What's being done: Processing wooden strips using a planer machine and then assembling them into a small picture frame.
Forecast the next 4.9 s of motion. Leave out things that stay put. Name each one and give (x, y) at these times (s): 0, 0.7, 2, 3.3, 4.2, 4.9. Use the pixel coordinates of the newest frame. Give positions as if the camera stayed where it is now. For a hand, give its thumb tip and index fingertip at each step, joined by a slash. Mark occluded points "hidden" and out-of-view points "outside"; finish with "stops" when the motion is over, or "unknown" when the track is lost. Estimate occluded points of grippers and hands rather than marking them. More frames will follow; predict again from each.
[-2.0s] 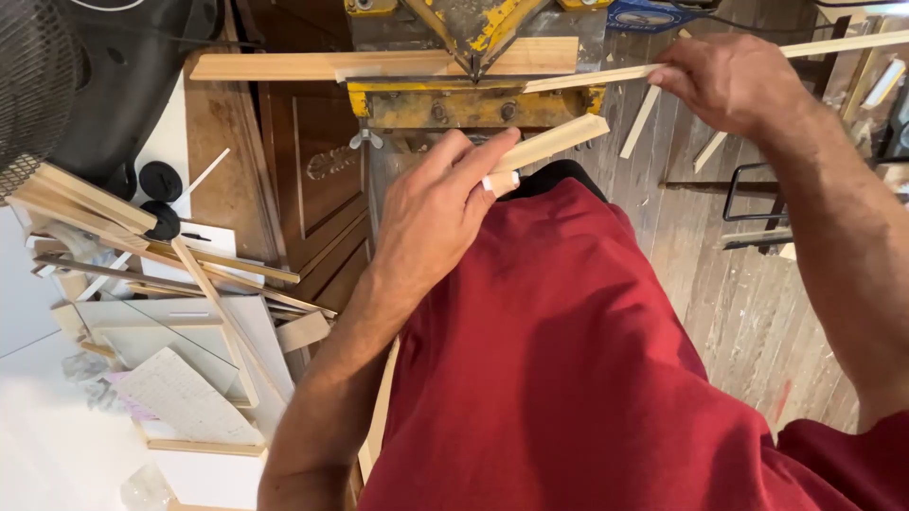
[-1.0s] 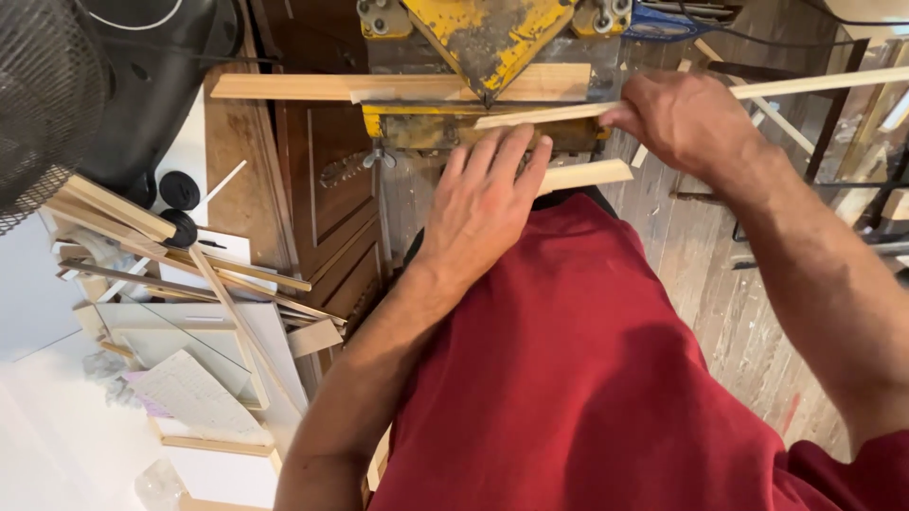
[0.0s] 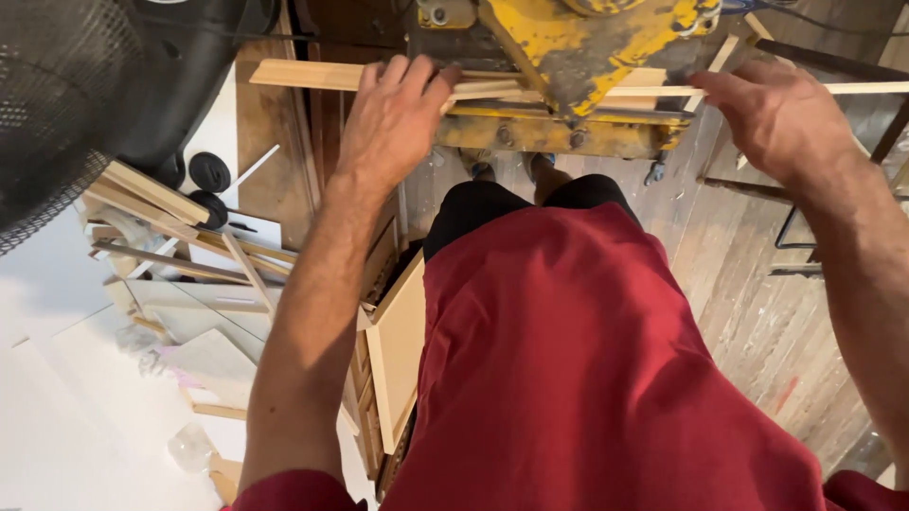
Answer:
long thin wooden strip: (682, 91) (664, 97) (690, 103) (679, 100) (606, 85) hidden
left hand: (441, 98)/(454, 67) (412, 108)/(444, 83) (431, 101)/(458, 81) (447, 105)/(451, 84) unknown
right hand: (716, 92)/(693, 78) (703, 104)/(682, 80) (690, 142)/(695, 94) (587, 125)/(636, 91) (597, 105)/(646, 83) unknown

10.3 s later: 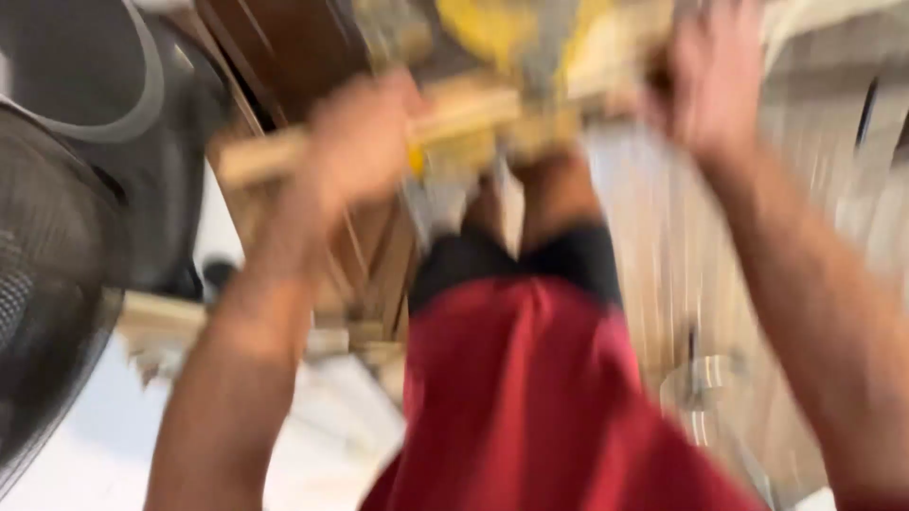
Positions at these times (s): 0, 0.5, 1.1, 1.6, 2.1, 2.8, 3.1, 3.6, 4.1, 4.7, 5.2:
long thin wooden strip: (682, 57) (749, 6) outside outside outside stops
short mitred wooden strip: (462, 111) (454, 112) (441, 115) (420, 95) (426, 105) (396, 119) (389, 117) (401, 266) (829, 347) outside outside
short wooden strip: hidden (470, 116) (458, 119) (441, 81) (435, 89) (396, 107) (387, 108) (402, 252) (880, 291) outside outside
left hand: (413, 123)/(405, 114) (410, 146)/(435, 116) (383, 146)/(421, 121) (368, 111)/(399, 87) (385, 118)/(406, 95) (350, 138)/(362, 108) (367, 137)/(358, 93) (369, 281)/(384, 234) (866, 313)/(875, 283) outside outside
right hand: (632, 95)/(680, 55) (649, 41)/(695, 34) outside outside (565, 92)/(551, 81) (409, 126)/(433, 109) (426, 102)/(432, 94) (458, 271)/(444, 241) (843, 347)/(866, 323) outside outside

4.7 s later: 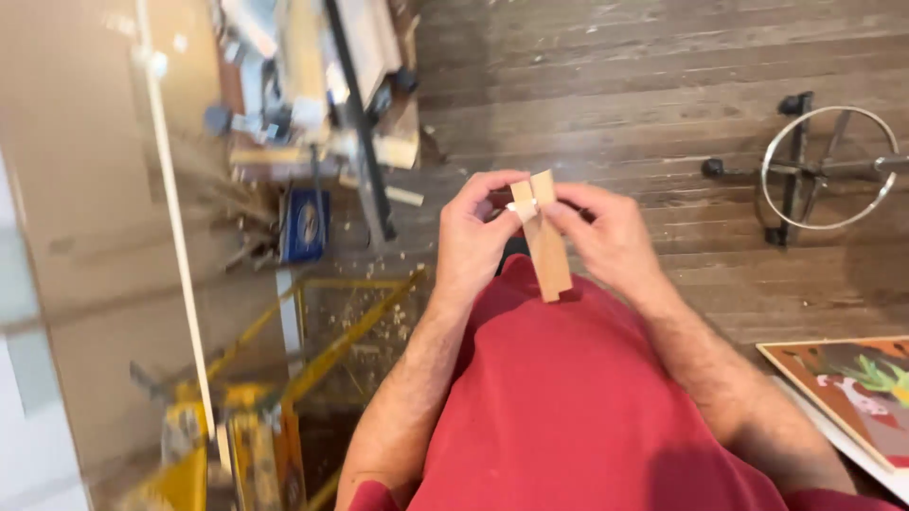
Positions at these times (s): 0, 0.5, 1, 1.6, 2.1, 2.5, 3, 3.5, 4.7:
short mitred wooden strip: (540, 244) outside outside outside outside outside outside outside outside
short wooden strip: (554, 231) outside outside outside outside outside outside outside outside
left hand: (536, 204)/(523, 174) outside outside outside outside outside outside outside outside
right hand: (548, 204)/(542, 192) outside outside outside outside outside outside outside outside

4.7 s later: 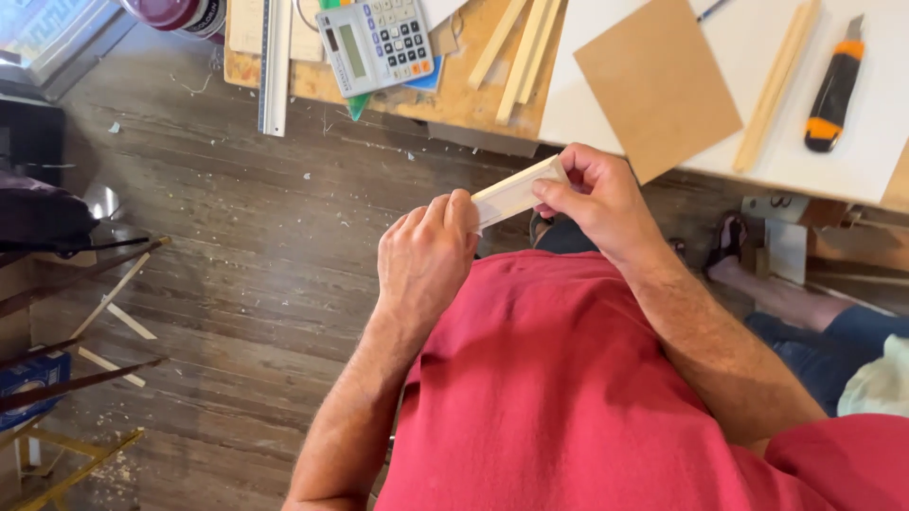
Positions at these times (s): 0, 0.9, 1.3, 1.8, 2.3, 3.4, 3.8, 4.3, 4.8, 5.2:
short mitred wooden strip: (511, 196) (605, 102) (538, 134) (422, 183) (352, 205) (140, 350) outside outside outside outside
short wooden strip: (507, 183) (595, 94) hidden hidden hidden hidden hidden hidden outside outside
blue pen: (710, 10) (714, 16) (732, 26) outside (464, 91) (72, 327) outside outside outside outside
left hand: (465, 232)/(456, 219) (596, 166)/(582, 163) (544, 186)/(560, 171) (416, 242)/(460, 212) (352, 260)/(395, 227) (156, 376)/(159, 347) outside outside outside outside
right hand: (536, 190)/(547, 189) (724, 26)/(717, 8) (740, 22)/(743, 21) outside (474, 108)/(458, 100) (121, 344)/(132, 323) outside outside outside outside

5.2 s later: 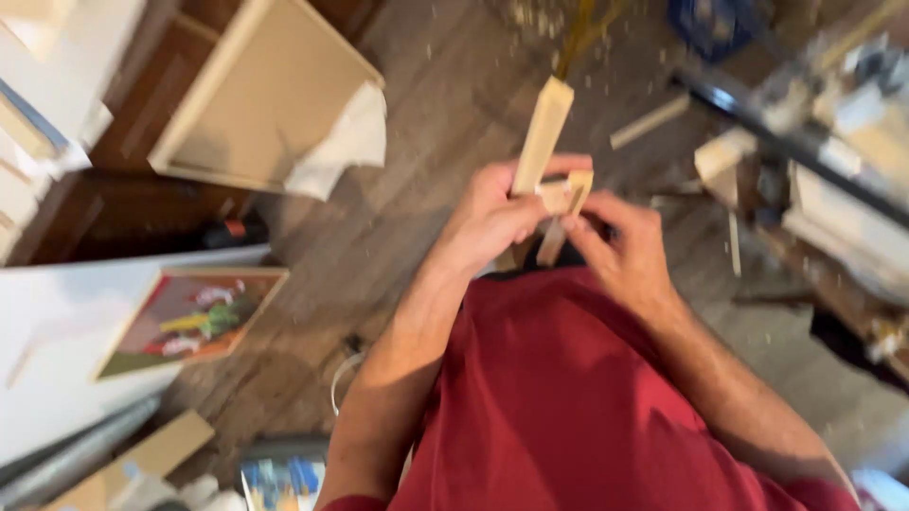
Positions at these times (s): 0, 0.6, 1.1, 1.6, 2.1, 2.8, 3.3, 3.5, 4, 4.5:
short mitred wooden strip: (564, 219) outside outside outside outside outside outside outside outside outside
short wooden strip: (541, 139) outside outside outside outside outside outside outside outside outside
blue pen: (655, 285) outside outside outside outside outside outside outside outside outside
left hand: (566, 202)/(567, 215) outside outside outside outside outside outside outside outside outside
right hand: (563, 216)/(561, 207) outside outside outside outside outside outside outside outside outside

